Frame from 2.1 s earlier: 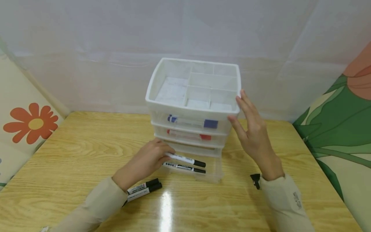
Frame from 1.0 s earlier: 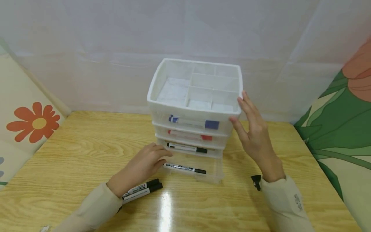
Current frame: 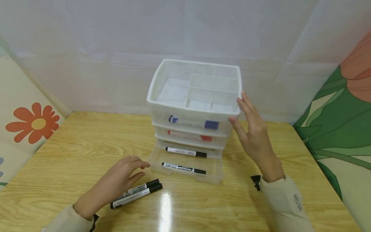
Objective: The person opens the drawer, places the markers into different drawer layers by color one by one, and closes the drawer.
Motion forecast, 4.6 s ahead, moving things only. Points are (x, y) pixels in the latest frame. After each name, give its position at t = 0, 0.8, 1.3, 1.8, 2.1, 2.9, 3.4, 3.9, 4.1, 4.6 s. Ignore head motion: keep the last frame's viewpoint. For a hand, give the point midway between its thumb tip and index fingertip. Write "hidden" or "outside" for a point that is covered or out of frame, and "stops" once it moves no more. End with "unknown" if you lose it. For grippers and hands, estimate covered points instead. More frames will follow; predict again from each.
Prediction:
black-capped white marker: (137, 189) (137, 189) (137, 189) (137, 189) (136, 189) (137, 186) (148, 179) (159, 173) (165, 170) (176, 164)
left hand: (148, 173) (138, 181) (133, 188) (130, 196) (126, 200) (129, 193) (139, 184) (149, 177) (153, 173) (166, 164)

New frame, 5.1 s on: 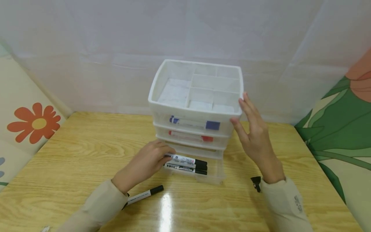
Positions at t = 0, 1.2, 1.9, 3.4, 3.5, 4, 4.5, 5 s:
left hand: (176, 157) (177, 159) (167, 165) (137, 187) (137, 189) (133, 201) stops

